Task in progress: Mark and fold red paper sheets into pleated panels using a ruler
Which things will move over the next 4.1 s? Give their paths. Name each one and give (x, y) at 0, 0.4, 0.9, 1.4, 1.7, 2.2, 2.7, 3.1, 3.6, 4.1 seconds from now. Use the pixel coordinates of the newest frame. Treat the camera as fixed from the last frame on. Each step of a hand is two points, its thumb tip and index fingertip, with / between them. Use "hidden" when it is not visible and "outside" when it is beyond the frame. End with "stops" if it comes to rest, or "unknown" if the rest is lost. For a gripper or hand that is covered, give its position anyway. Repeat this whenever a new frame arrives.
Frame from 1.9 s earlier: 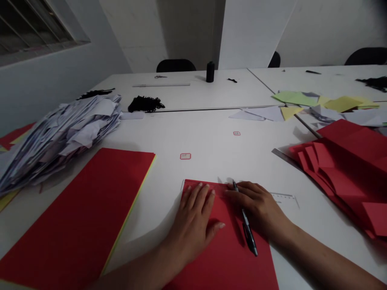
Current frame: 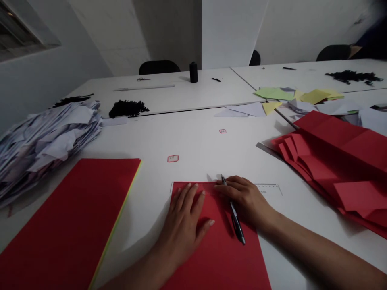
black ballpoint pen: (233, 211) (233, 210) (233, 210) (234, 211) (233, 210) (229, 163) (215, 164) (215, 164) (214, 164) (244, 193)
right hand: (231, 193)/(214, 189) (232, 192)/(216, 189) (232, 193)/(216, 190) (231, 193)/(216, 189) (228, 193)/(215, 187) (209, 172)/(210, 172) (199, 174)/(208, 177) (199, 175)/(208, 177) (198, 173)/(208, 176) (223, 186)/(214, 183)

